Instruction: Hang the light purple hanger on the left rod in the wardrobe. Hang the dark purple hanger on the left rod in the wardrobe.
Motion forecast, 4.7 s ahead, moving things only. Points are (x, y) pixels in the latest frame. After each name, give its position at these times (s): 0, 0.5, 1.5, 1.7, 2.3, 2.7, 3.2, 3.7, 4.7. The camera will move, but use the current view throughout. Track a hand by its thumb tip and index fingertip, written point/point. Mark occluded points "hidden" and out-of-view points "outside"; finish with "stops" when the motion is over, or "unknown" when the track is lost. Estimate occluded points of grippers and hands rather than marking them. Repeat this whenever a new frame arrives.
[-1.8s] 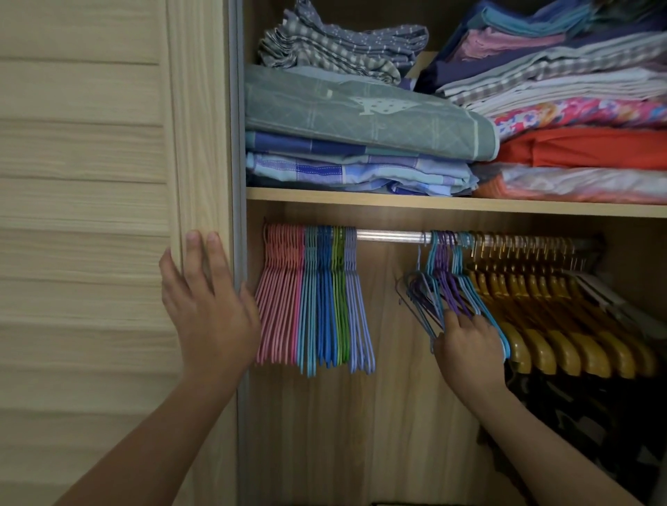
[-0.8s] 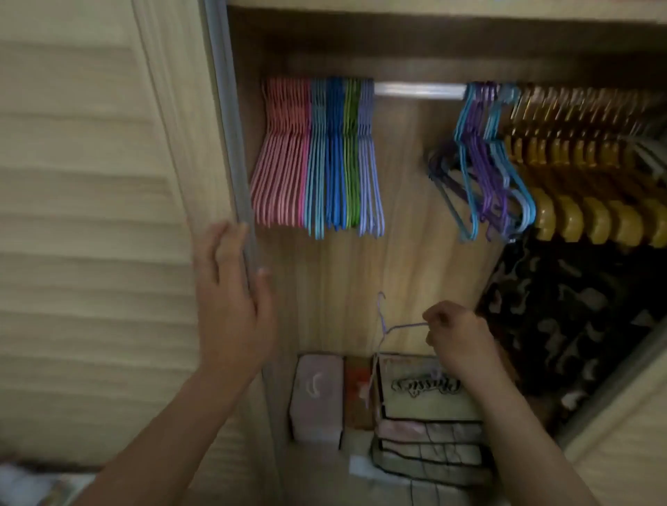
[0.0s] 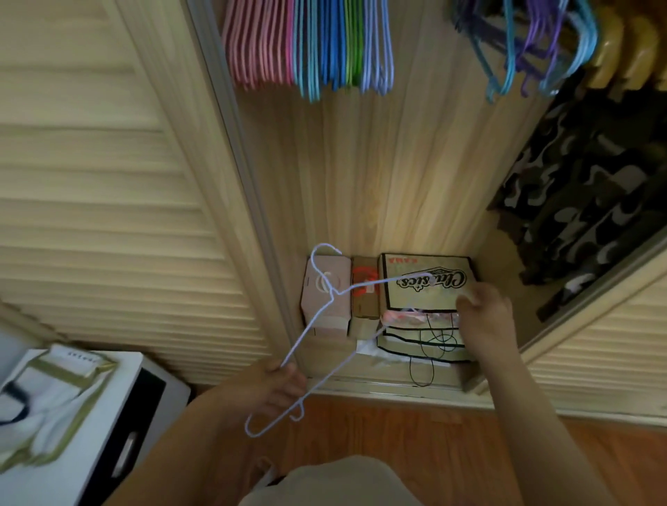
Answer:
light purple hanger: (339, 329) (342, 318) (453, 63) outside outside outside stops
teal blue hanger: (493, 42) (493, 42) (493, 42) (493, 42) (493, 42) (493, 42) (493, 42) (500, 16) outside
left hand: (294, 361)/(301, 382) (344, 322)/(366, 343) (235, 35)/outside outside outside outside outside outside outside
right hand: (458, 297)/(460, 292) (355, 338)/(342, 345) (486, 111)/(452, 126) (484, 33)/(450, 50) (405, 7)/(394, 25) (387, 15)/(404, 4) (495, 89)/(512, 98) (506, 86)/(511, 95) outside

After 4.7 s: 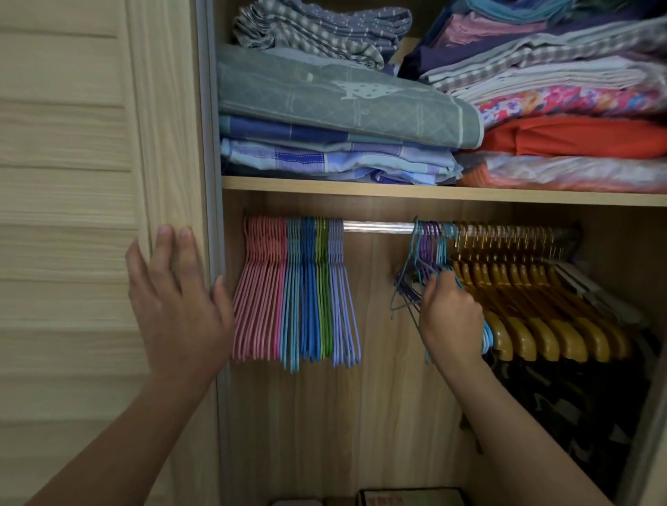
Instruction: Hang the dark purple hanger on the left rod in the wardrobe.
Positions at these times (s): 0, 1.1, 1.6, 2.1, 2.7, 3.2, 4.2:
teal blue hanger: (411, 287) (355, 303) stops
teal blue hanger: hidden (428, 308) (417, 299) (371, 299) (358, 304) stops
left hand: (213, 272)/(174, 229) (214, 274)/(174, 231) (214, 273)/(175, 230) (214, 272)/(173, 230) (213, 275)/(174, 233) (213, 281)/(174, 242) (213, 283)/(175, 243)
right hand: (435, 281)/(438, 296) (428, 356)/(444, 373) (438, 336)/(442, 355) (387, 324)/(390, 342) (436, 346)/(431, 344) (484, 333)/(485, 344) (490, 284)/(483, 300)

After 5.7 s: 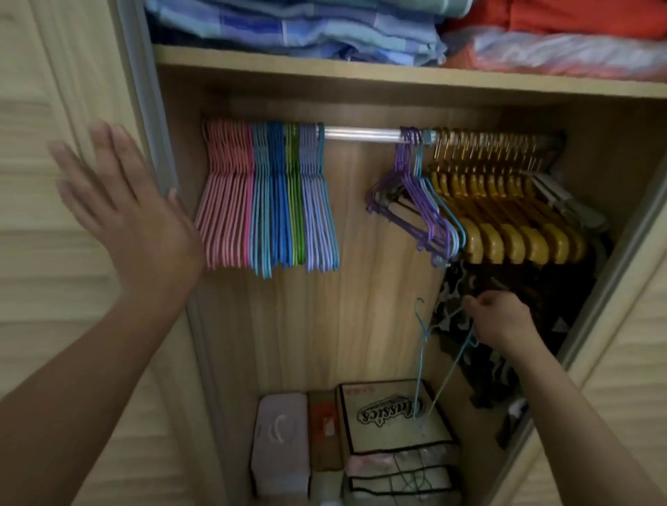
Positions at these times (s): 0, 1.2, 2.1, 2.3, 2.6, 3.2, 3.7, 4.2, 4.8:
teal blue hanger: (443, 355) (304, 492) (334, 432) (334, 432) (339, 422) (377, 204) (337, 211) stops
left hand: (174, 188)/(109, 130) outside (371, 468)/(376, 474) (371, 467)/(376, 476) (372, 452)/(381, 465) (175, 162)/(167, 103) (160, 156)/(154, 95) (167, 166)/(171, 126) (173, 166)/(175, 143)
right hand: (468, 295)/(470, 322) (388, 479)/(384, 482) (360, 483)/(354, 487) (359, 487)/(352, 492) (361, 463)/(353, 474) (389, 224)/(378, 244) (336, 219)/(335, 234) (444, 248)/(437, 254) (458, 219)/(451, 241)

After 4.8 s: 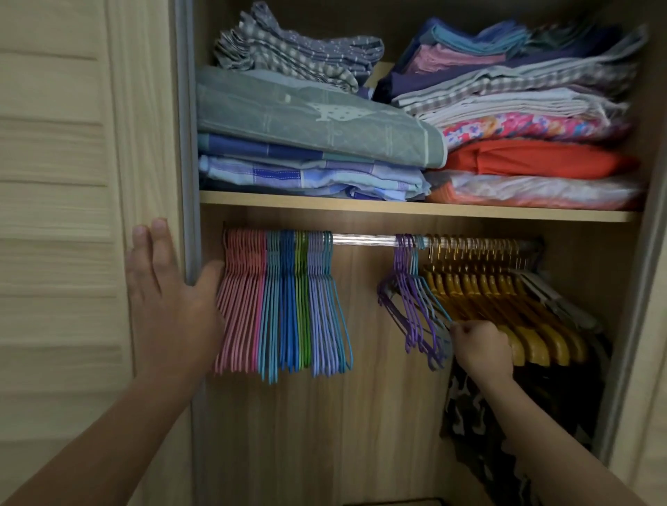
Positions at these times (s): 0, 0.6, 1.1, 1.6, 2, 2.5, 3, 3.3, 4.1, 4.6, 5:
teal blue hanger: (432, 306) (414, 334) outside outside outside outside outside (397, 405) (347, 305) (346, 313) (342, 315)
left hand: (201, 286)/(205, 267) (206, 281)/(204, 277) outside/(240, 456) outside outside outside outside (302, 390)/(310, 380) (219, 296)/(214, 281) (217, 295)/(209, 286) (217, 292)/(208, 287)
right hand: (457, 324)/(453, 346) (462, 309)/(461, 319) outside outside outside outside outside (438, 438)/(426, 470) (364, 319)/(357, 332) (359, 333)/(354, 349) (390, 342)/(411, 330)

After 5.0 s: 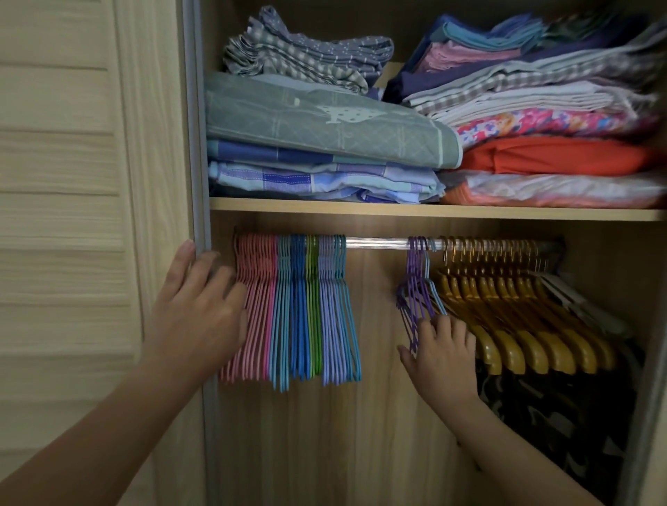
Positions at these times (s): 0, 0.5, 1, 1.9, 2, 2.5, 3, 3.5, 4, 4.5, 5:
dark purple hanger: (410, 308) (404, 303) (383, 312) outside outside outside (430, 398) (382, 299) (358, 307) (357, 317) (357, 317)
left hand: (228, 300)/(219, 294) (227, 299)/(219, 296) (229, 305)/(217, 301) outside outside outside (318, 392)/(322, 388) (232, 301)/(215, 298) (228, 294)/(213, 299) (232, 296)/(220, 297) (232, 297)/(218, 298)
right hand: (405, 349)/(427, 337) (435, 334)/(434, 332) (407, 301)/(405, 297) outside outside outside (471, 434)/(465, 472) (396, 325)/(396, 337) (360, 327)/(360, 340) (441, 341)/(451, 328) (449, 331)/(449, 328)

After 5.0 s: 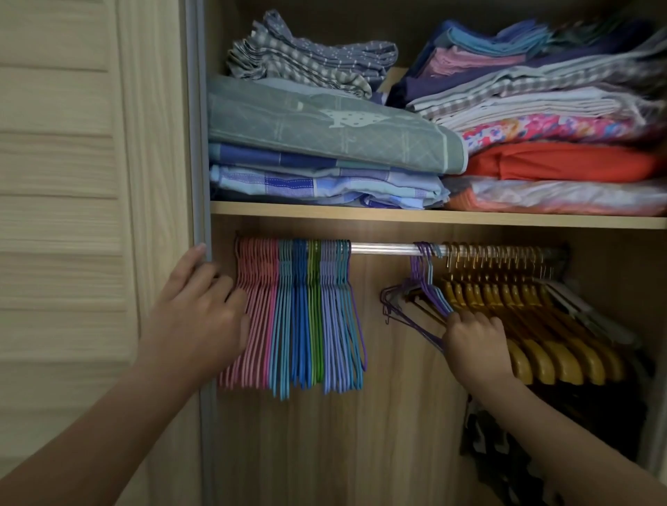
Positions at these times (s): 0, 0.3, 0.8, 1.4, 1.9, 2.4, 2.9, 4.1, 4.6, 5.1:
dark purple hanger: (417, 311) (405, 305) (386, 474) outside outside outside outside (360, 315) (361, 322) (361, 322)
left hand: (232, 303)/(217, 304) (230, 305)/(217, 307) (264, 432)/(266, 424) outside outside outside outside (217, 292)/(221, 270) (217, 290)/(221, 277) (221, 288)/(222, 287)
right hand: (453, 340)/(452, 336) (433, 310)/(430, 299) (426, 463)/(417, 459) outside outside outside outside (365, 326)/(363, 343) (407, 404)/(406, 411) (436, 337)/(438, 321)

